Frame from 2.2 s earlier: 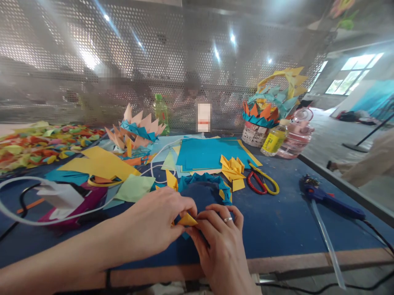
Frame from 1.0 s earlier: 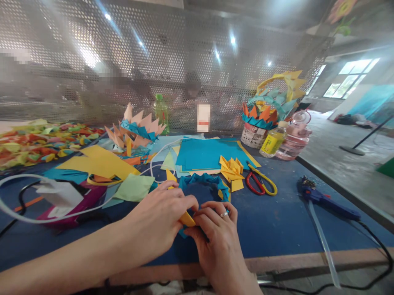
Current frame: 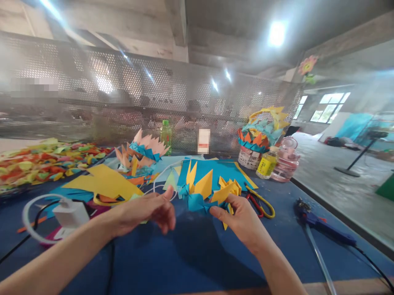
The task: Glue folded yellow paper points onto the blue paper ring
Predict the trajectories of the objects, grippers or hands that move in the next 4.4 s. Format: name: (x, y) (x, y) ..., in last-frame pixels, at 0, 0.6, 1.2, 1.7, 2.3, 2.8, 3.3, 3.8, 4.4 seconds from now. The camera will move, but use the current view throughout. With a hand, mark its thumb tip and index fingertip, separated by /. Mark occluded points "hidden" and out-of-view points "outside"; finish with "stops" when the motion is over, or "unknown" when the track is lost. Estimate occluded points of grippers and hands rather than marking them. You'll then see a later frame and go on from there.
blue paper ring: (206, 195) (192, 183) (193, 182) (197, 184) (197, 197) (197, 201) (195, 193) (194, 187) (198, 188)
folded yellow paper point: (222, 195) (218, 180) (216, 179) (207, 179) (198, 195) (188, 213) (187, 203) (187, 195) (188, 199)
folded yellow paper point: (227, 221) (227, 221) (227, 221) (227, 221) (227, 221) (227, 221) (231, 215) (236, 211) (243, 206)
left hand: (177, 188)/(173, 228) (180, 186)/(173, 185) (182, 187)/(177, 186) (176, 185)/(177, 184) (171, 185)/(169, 175) (191, 218)/(192, 196) unknown
right hand: (208, 207)/(205, 200) (210, 192)/(207, 189) (207, 186)/(205, 185) (206, 188)/(204, 184) (183, 206)/(186, 206) (240, 213)/(234, 205) (230, 211)/(235, 224) (236, 212)/(236, 219) (237, 208)/(236, 212)

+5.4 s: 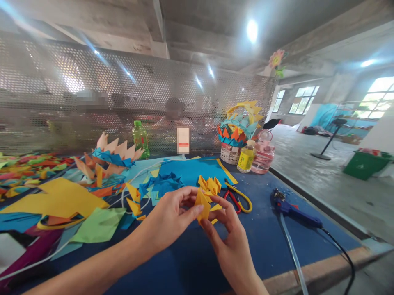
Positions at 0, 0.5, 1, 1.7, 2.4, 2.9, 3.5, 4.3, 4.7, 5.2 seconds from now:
blue hot glue gun: (294, 211) (294, 211) (289, 207) (234, 221) (226, 230) (222, 231) (223, 231) (223, 232) (224, 231) (263, 216)
folded yellow paper point: (202, 206) (208, 217) (205, 225) (184, 199) (184, 200) (183, 201) (183, 199) (179, 192) (176, 190) (168, 184)
left hand: (207, 209)/(209, 203) (211, 217)/(212, 224) (211, 225)/(213, 229) (193, 192)/(188, 195) (192, 192)/(188, 197) (194, 193)/(189, 198) (192, 191)/(188, 196) (189, 185)/(185, 188) (187, 182)/(183, 185) (179, 174)/(178, 177)
right hand: (206, 219)/(211, 201) (270, 213)/(262, 207) (297, 215)/(291, 203) (231, 227)/(225, 221) (223, 235)/(219, 234) (222, 236)/(219, 238) (223, 237)/(219, 239) (221, 237)/(219, 243) (221, 238)/(219, 241) (268, 226)/(260, 212)

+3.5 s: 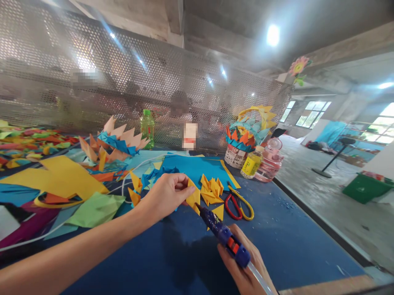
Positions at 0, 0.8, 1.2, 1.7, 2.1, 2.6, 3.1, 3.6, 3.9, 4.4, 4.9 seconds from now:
blue paper ring: (158, 182) (158, 182) (158, 182) (158, 182) (158, 182) (158, 182) (158, 182) (125, 211) (123, 248) (152, 225) (158, 211)
blue hot glue gun: (225, 236) (225, 237) (225, 236) (264, 226) (290, 218) (290, 221) (298, 228) stops
folded yellow paper point: (162, 208) (162, 208) (162, 208) (162, 208) (162, 208) (162, 208) (162, 208) (152, 203) (127, 232) (123, 254) hidden
folded yellow paper point: (193, 197) (191, 190) (190, 187) (185, 178) (186, 181) (185, 180) (156, 186) (148, 184) (150, 194) (158, 222) (153, 232)
left hand: (198, 190)/(192, 194) (196, 183)/(190, 185) (195, 179)/(189, 182) (188, 169)/(186, 173) (191, 173)/(188, 173) (189, 172)/(187, 174) (166, 180)/(160, 178) (152, 174)/(151, 175) (153, 189)/(147, 195) (157, 219)/(153, 225) (148, 228)/(145, 234)
right hand: (227, 243)/(221, 244) (224, 243)/(220, 248) (223, 244)/(219, 246) (269, 237)/(263, 221) (292, 227)/(290, 215) (287, 230)/(282, 215) (189, 211)/(181, 198) (180, 209)/(175, 206) (160, 251)/(157, 248) (156, 256)/(154, 265) (159, 253)/(155, 263)

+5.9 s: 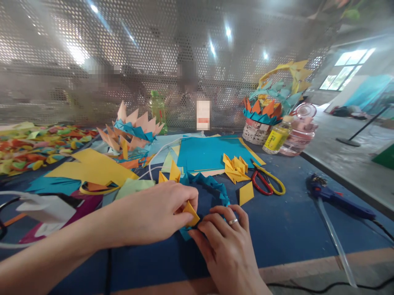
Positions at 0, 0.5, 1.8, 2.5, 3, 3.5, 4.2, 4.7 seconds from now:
folded yellow paper point: hidden hidden hidden hidden (172, 226) (168, 222) (167, 219) (166, 217)
folded yellow paper point: (191, 215) (191, 216) (191, 219) (192, 224) (188, 225) (186, 222) stops
left hand: (186, 213)/(184, 218) (185, 217)/(183, 222) (186, 220)/(190, 226) (190, 226)/(194, 228) (187, 215)/(190, 193) (153, 250)/(148, 244) (156, 251)/(152, 244) (153, 251)/(149, 240)
right hand: (193, 226)/(198, 235) (194, 225)/(199, 237) (193, 229)/(197, 232) (196, 237)/(198, 227) (197, 236)/(198, 224) (183, 242)/(189, 226) (184, 230)/(192, 232) (185, 232)/(192, 230)

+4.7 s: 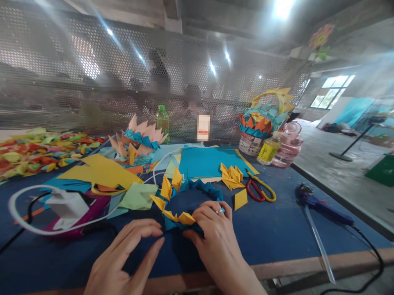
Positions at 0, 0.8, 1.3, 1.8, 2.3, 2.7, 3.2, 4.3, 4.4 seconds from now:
blue hot glue gun: (322, 206) (322, 206) (322, 206) (322, 206) (322, 206) (322, 206) (322, 206) (314, 197) (312, 197)
folded yellow paper point: (170, 216) (166, 206) (163, 209) stops
folded yellow paper point: (187, 219) (181, 210) (178, 215) stops
folded yellow paper point: (241, 199) (241, 199) (241, 199) (239, 197) (233, 203) (226, 196) (230, 194) (221, 174) (219, 173)
right hand: (185, 231)/(192, 228) (182, 223)/(185, 217) (249, 205)/(244, 205) (243, 201)/(246, 188) (242, 210)/(243, 183) (230, 205)/(228, 207) (235, 205)/(232, 211) (334, 202)/(319, 193) (339, 210)/(324, 199)

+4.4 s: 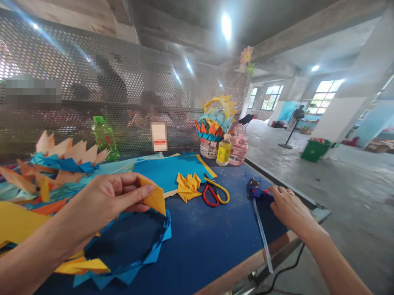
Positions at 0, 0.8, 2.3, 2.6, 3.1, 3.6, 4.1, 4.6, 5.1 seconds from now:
blue hot glue gun: (260, 192) hidden (175, 232) (176, 232) (173, 233) (170, 234) (168, 237) (204, 223) (264, 195)
folded yellow paper point: (154, 197) (141, 197) (141, 200) (141, 200) (137, 196) (131, 193) (127, 191) (126, 190) (132, 190)
left hand: (158, 189)/(156, 193) (151, 187)/(147, 191) (150, 190)/(147, 196) (149, 189)/(146, 195) (145, 186)/(142, 193) (143, 185)/(138, 188) (142, 181)/(137, 186) (138, 180)/(134, 184) (139, 179)/(140, 184)

